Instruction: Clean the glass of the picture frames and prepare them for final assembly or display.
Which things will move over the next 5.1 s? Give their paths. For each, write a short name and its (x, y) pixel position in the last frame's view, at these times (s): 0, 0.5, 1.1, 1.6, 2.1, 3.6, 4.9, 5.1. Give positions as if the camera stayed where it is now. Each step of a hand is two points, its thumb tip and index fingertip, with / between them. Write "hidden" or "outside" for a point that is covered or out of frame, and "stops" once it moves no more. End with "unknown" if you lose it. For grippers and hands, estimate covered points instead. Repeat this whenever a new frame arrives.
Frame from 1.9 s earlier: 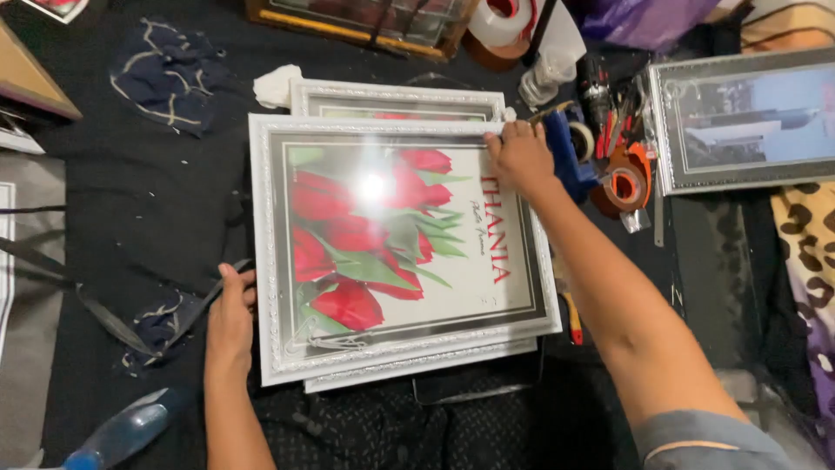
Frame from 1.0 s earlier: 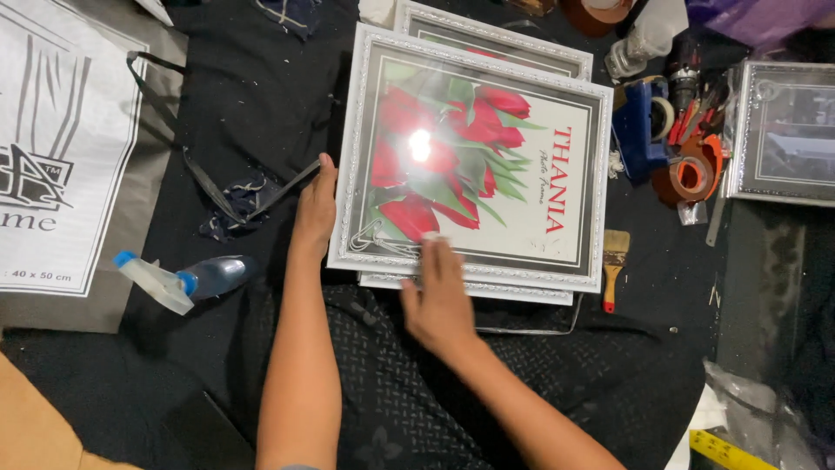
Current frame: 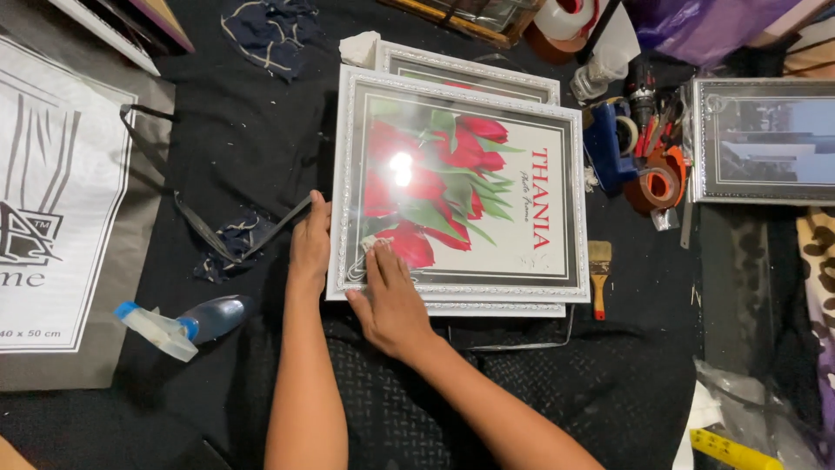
small white tissue wad: (370, 244) (535, 185) (540, 145) (376, 91) hidden (384, 292) (514, 92) (558, 105)
left hand: (318, 183)/(347, 202) (315, 179)/(342, 198) (316, 187)/(333, 200) (324, 194)/(337, 200) (314, 199)/(335, 201) (282, 189)/(320, 203) (291, 189)/(316, 204) (283, 192)/(310, 208)
right hand: (348, 294)/(369, 253) (503, 201)/(518, 188) (513, 166)/(533, 148) (336, 120)/(370, 96) (468, 113)/(486, 98) (390, 348)/(379, 308) (504, 110)/(516, 103) (557, 121)/(558, 116)

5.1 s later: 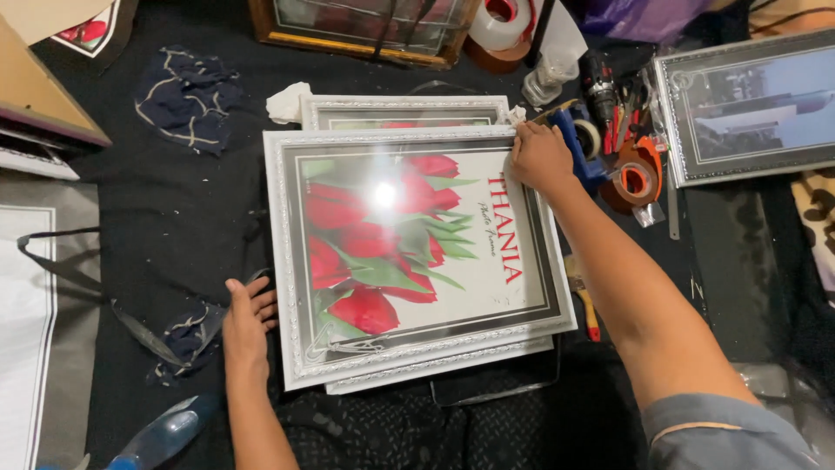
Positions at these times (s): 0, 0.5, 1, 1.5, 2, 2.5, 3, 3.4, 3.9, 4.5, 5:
small white tissue wad: (515, 116) (575, 218) (572, 250) stops
paintbrush with red-tipped handle: (583, 298) (583, 298) (583, 298) (583, 298) (582, 282) (610, 279) (502, 366) (316, 416) (428, 389) (526, 342) (267, 347)
left hand: (227, 280)/(267, 281) (230, 277)/(267, 278) (276, 284)/(285, 283) (292, 292)/(293, 285) (263, 285)/(265, 288) (302, 332)/(274, 316) (217, 376)/(215, 365) (186, 403)/(202, 380) (215, 339)/(222, 326) (235, 315)/(248, 309) (166, 371)/(170, 334)
right hand: (515, 136)/(518, 128) (588, 219)/(580, 215) (553, 246)/(562, 245) (551, 225)/(549, 227) (576, 294)/(602, 281) (636, 280)/(606, 252) (491, 352)/(497, 337) (319, 392)/(332, 344) (422, 375)/(430, 366) (541, 327)/(549, 321) (286, 322)/(287, 312)

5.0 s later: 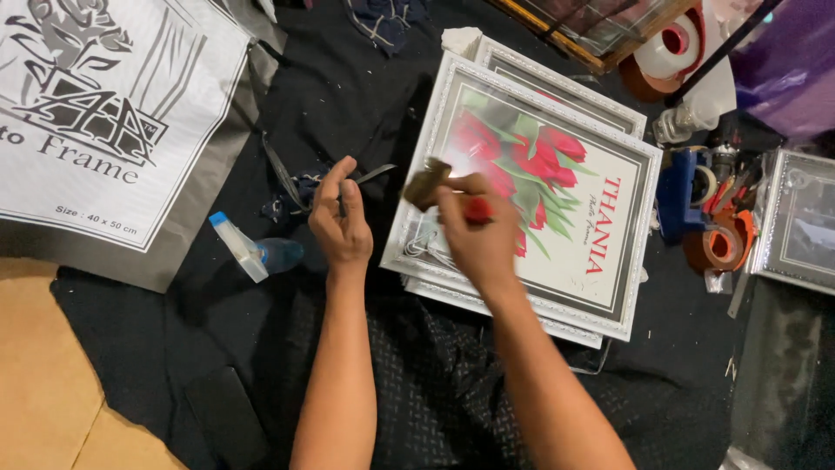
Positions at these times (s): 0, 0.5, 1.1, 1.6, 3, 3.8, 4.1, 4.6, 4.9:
paintbrush with red-tipped handle: (444, 193) (542, 215) (646, 221) (506, 113) (534, 104) (589, 104) (490, 34) (477, 52) (428, 192)
left hand: (342, 182)/(346, 159) (396, 178)/(407, 169) (407, 178)/(414, 167) (390, 175)/(406, 172) (394, 176)/(409, 173) (389, 181)/(409, 179) (381, 179)/(405, 179) (380, 178)/(405, 179) (340, 177)/(358, 173)
right hand: (443, 191)/(443, 186) (540, 207)/(542, 212) (654, 215)/(658, 218) (505, 107)/(503, 100) (552, 91)/(555, 99) (599, 102)/(599, 101) (491, 26)/(484, 35) (475, 46)/(476, 61) (430, 199)/(429, 200)

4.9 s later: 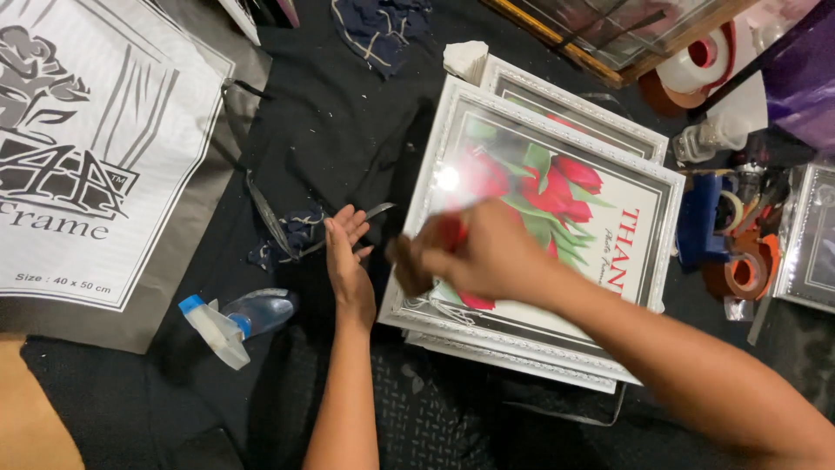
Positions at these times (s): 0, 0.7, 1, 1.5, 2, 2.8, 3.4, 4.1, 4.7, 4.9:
paintbrush with red-tipped handle: (423, 253) (458, 128) (442, 172) (673, 212) (703, 378) (697, 175) (486, 100) (416, 338) (610, 366) (454, 307)
left hand: (326, 222)/(349, 209) (328, 225)/(371, 208) (333, 226)/(375, 211) (366, 219)/(395, 216) (362, 219)/(388, 218) (361, 222)/(397, 218) (336, 220)/(370, 207) (286, 238)/(323, 202) (350, 238)/(377, 213) (345, 239)/(369, 212)
right hand: (426, 260)/(425, 257) (466, 125)/(451, 135) (443, 166)/(460, 178) (681, 207)/(675, 200) (697, 365)/(704, 398) (709, 178)/(696, 181) (492, 98)/(476, 91) (412, 351)/(415, 330) (599, 367)/(603, 359) (452, 317)/(456, 301)

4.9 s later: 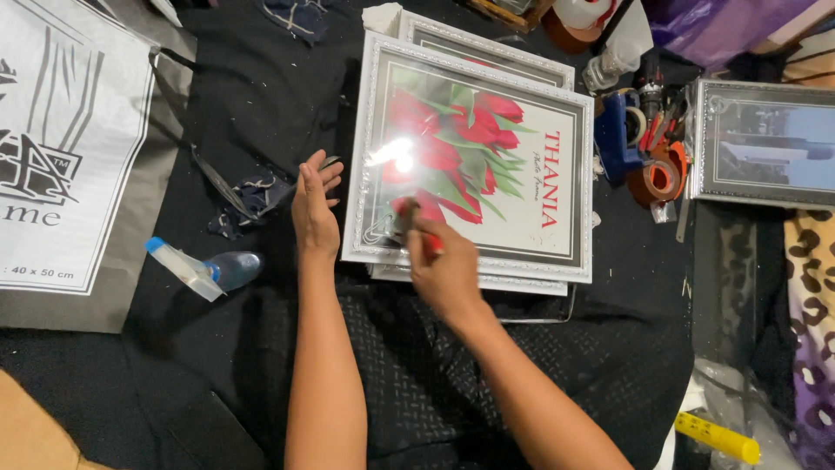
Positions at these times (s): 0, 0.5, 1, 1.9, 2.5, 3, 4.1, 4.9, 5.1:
white picture frame with red tulip print: (471, 162) (471, 162) (471, 162) (471, 162) (471, 162) (471, 162) (725, 25) (501, 186) (487, 175)
paintbrush with red-tipped handle: (415, 227) (597, 180) (436, 76) (511, 51) (418, 29) (649, 152) outside (655, 197) (620, 188)
left hand: (303, 166)/(323, 153) (324, 158)/(338, 152) (318, 162)/(338, 161) (341, 166)/(353, 166) (342, 163)/(353, 164) (352, 161)/(365, 169) outside (336, 150)/(333, 151) (346, 140)/(348, 142)
right hand: (414, 235)/(416, 223) (594, 178)/(595, 183) (436, 73)/(434, 73) (519, 34)/(510, 53) (422, 17)/(422, 22) (637, 140)/(625, 131) outside (634, 197)/(653, 161) (606, 187)/(612, 161)

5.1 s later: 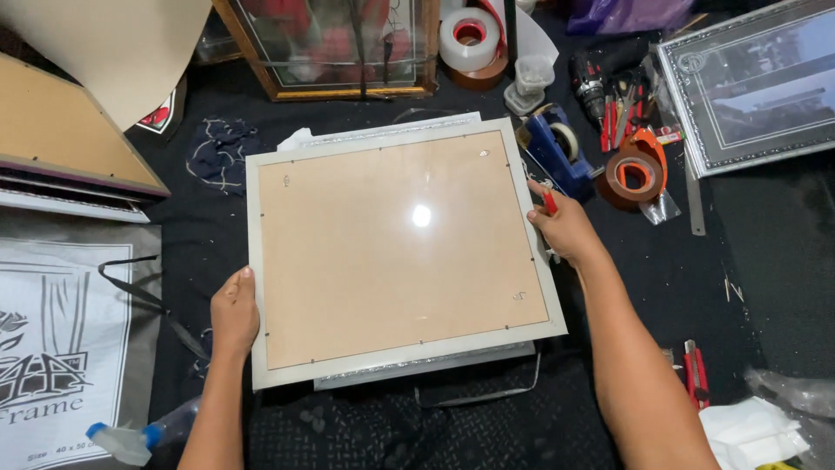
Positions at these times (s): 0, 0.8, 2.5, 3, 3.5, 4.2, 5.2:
paintbrush with red-tipped handle: (551, 209) (544, 216) (457, 319) (332, 330) (428, 315) (541, 284) (399, 250)
left hand: (246, 271)/(260, 266) (271, 260)/(278, 257) outside unknown
right hand: (532, 214)/(533, 184) (530, 221)/(529, 195) (448, 315)/(460, 320) (336, 320)/(338, 325) (416, 306)/(426, 315) (533, 271)/(544, 273) (394, 238)/(402, 242)

